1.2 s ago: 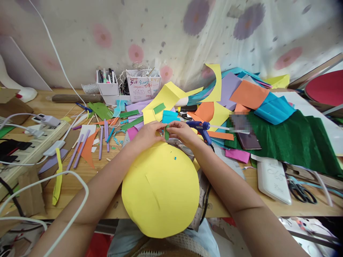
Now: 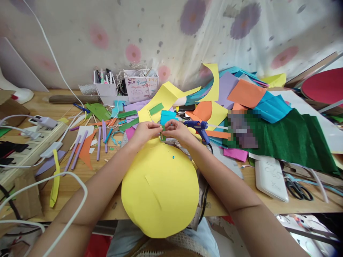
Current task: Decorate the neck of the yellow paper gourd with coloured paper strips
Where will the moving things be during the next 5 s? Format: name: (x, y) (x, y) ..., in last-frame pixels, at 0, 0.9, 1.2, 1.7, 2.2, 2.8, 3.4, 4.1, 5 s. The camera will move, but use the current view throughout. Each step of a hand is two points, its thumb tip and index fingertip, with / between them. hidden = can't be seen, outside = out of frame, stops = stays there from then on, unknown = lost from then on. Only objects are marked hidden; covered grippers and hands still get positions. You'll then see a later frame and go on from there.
folded green paper strip: (161, 133) (162, 132) (160, 129) (156, 127) (156, 127) (157, 131) stops
blue hot glue gun: (197, 126) (197, 126) (197, 126) (197, 126) (197, 126) (183, 118) (181, 120) (180, 121) (179, 124)
left hand: (167, 129)/(163, 128) (166, 128)/(163, 129) (163, 125)/(160, 125) (159, 124)/(157, 123) (160, 126)/(158, 123) (160, 131)/(159, 128) stops
right hand: (161, 134)/(166, 127) (161, 132)/(167, 124) (160, 132)/(165, 125) (187, 141)/(187, 140) (196, 134)/(200, 132) (181, 124)/(184, 131) (177, 125)/(183, 133) (177, 126)/(184, 133) (176, 130)/(183, 135)

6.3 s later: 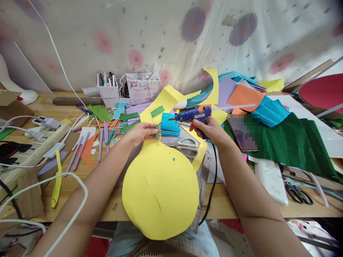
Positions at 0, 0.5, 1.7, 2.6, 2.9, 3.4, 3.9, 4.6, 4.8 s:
folded green paper strip: (159, 132) (158, 132) (154, 127) (151, 124) (154, 124) (151, 126) stops
left hand: (160, 131)/(159, 128) (161, 131)/(160, 128) (158, 123)/(153, 124) (159, 124)/(156, 124) (158, 124)/(156, 124) (159, 125)/(155, 126) (160, 128)/(157, 128) (158, 129)/(154, 127) (161, 130)/(155, 127)

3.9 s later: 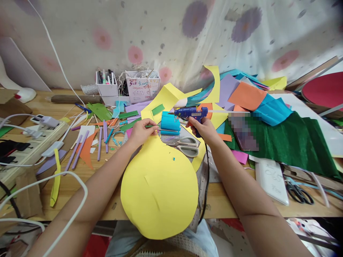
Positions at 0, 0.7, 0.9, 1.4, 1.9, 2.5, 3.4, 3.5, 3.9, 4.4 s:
blue hot glue gun: (192, 114) (190, 114) (192, 114) (190, 114) (191, 114) (199, 120) (199, 129) stops
white-handled scissors: (183, 145) (183, 145) (183, 145) (183, 145) (183, 145) (183, 145) (183, 145) (183, 145) (187, 139) (173, 132)
left hand: (160, 127)/(157, 127) (158, 128)/(154, 126) (161, 129)/(155, 126) (157, 124)/(152, 125) (153, 119)/(152, 122) (154, 123)/(157, 124) (155, 121)/(154, 122) (156, 122)/(155, 123) (156, 122)/(155, 122) (159, 122)/(156, 122)
right hand: (189, 117)/(189, 126) (187, 118)/(186, 127) (187, 117)/(187, 127) (187, 118)/(186, 128) (188, 118)/(187, 127) (193, 125)/(195, 126) (199, 143)/(205, 143) (195, 148)/(195, 145) (200, 148)/(196, 142) (169, 139)/(176, 133)

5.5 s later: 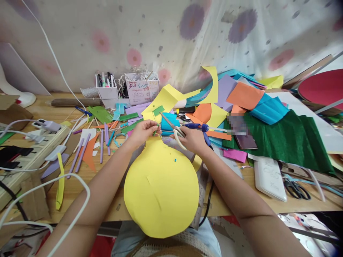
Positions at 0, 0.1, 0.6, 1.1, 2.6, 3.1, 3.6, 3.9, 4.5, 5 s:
folded green paper strip: (158, 129) (156, 128) (154, 128) (152, 129) (155, 126) (149, 141) stops
short green paper strip: hidden hidden hidden hidden hidden (143, 126) (153, 138) stops
white-handled scissors: (176, 131) (177, 133) (180, 133) (182, 144) stops
left hand: (161, 127)/(158, 126) (160, 127)/(157, 124) (155, 122)/(151, 123) (155, 120)/(151, 123) (133, 148)/(129, 145) (139, 130)/(139, 130) (149, 138)/(146, 137) (150, 140)/(147, 139) stops
right hand: (172, 134)/(181, 137) (175, 136)/(184, 138) (177, 135)/(185, 138) (180, 147)/(189, 147) (159, 126)/(161, 126) (155, 137)/(154, 138) (157, 141)/(158, 141) stops

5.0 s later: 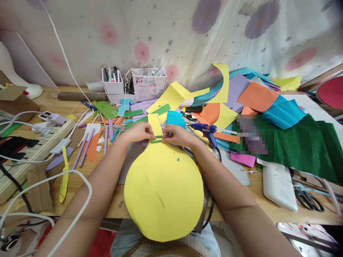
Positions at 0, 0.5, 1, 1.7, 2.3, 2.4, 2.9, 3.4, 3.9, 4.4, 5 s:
folded green paper strip: (156, 141) (156, 141) (156, 141) (162, 133) (147, 118) (141, 118) (135, 118) (154, 123) (159, 130) (164, 151) (163, 149)
short green paper strip: (159, 136) (158, 135) (159, 137) (159, 133) (145, 116) (139, 116) (133, 117) (152, 121) (157, 128) (163, 149) (161, 148)
thin pale pink paper strip: hidden hidden hidden hidden hidden hidden (170, 125) (173, 130) (163, 135) (165, 152) (164, 151)
left hand: (156, 139)/(151, 136) (155, 137)/(151, 135) (155, 139)/(153, 137) (160, 138)/(158, 138) (150, 124)/(148, 123) (145, 122)/(144, 122) (139, 122)/(138, 122) (161, 128)/(158, 125) (166, 137)/(161, 136) (164, 159)/(168, 156) (162, 157)/(165, 154)
right hand: (163, 140)/(165, 141) (163, 140)/(165, 141) (164, 140)/(165, 140) (165, 133)/(166, 133) (192, 120)/(191, 117) (189, 120)/(187, 116) (175, 128)/(173, 126) (171, 132)/(172, 131) (170, 140)/(170, 140) (171, 148)/(170, 146) (169, 146)/(166, 147)

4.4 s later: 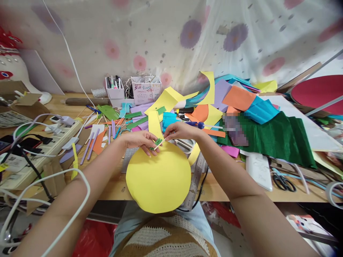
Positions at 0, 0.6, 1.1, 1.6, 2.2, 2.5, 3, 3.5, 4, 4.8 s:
folded green paper strip: (159, 142) (158, 142) (156, 141) (129, 131) hidden hidden hidden hidden hidden hidden
short green paper strip: (158, 141) (157, 140) (155, 140) (128, 130) hidden hidden hidden hidden hidden hidden
white-handled scissors: (183, 143) (183, 143) (183, 143) (183, 143) (183, 143) (183, 143) (183, 143) (183, 143) (185, 141) (164, 133)
thin pale pink paper strip: (160, 143) (159, 143) (157, 144) (158, 141) (157, 138) (162, 134) (163, 132) (166, 126) (158, 116) (156, 125)
left hand: (158, 148)/(162, 146) (157, 147)/(160, 146) (157, 147)/(159, 147) (131, 135)/(130, 134) (144, 124)/(142, 126) (161, 136)/(160, 142) (161, 134)/(159, 139) (157, 131)/(153, 135) (153, 125)/(152, 129) (157, 128)/(154, 132)
right hand: (165, 140)/(164, 140) (163, 139)/(161, 141) (162, 140)/(160, 141) (163, 137)/(161, 138) (162, 135)/(160, 136) (162, 134)/(160, 135) (162, 133)/(160, 133) (183, 138)/(182, 130) (190, 147)/(190, 142) (159, 142)/(166, 136)

